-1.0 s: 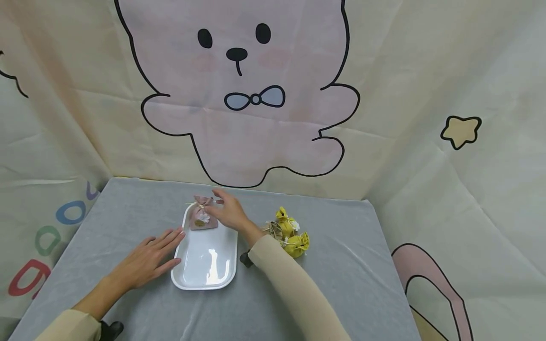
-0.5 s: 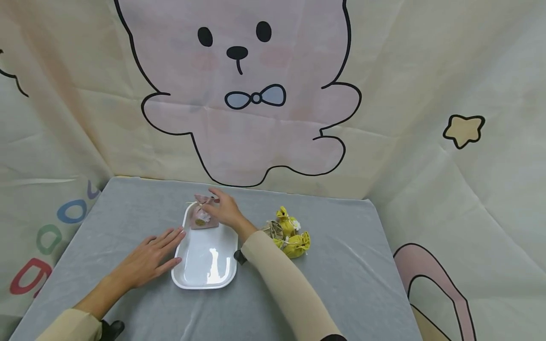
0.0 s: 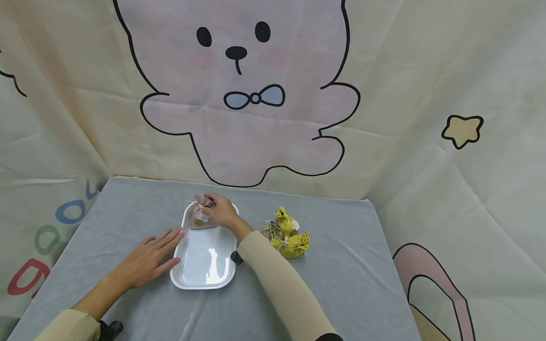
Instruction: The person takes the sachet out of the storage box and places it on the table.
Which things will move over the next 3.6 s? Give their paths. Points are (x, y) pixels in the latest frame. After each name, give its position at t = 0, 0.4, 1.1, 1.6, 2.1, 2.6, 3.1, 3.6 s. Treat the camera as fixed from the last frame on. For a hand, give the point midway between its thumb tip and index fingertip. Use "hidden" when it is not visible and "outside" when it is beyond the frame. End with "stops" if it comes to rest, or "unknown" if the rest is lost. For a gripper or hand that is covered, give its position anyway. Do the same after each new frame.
pink drawstring sachet: (202, 214) (201, 214) (200, 217) (200, 210) (208, 201) (223, 196) (244, 201) (260, 206)
right hand: (205, 202) (206, 204) (205, 207) (205, 199) (213, 189) (229, 184) (251, 188) (267, 196)

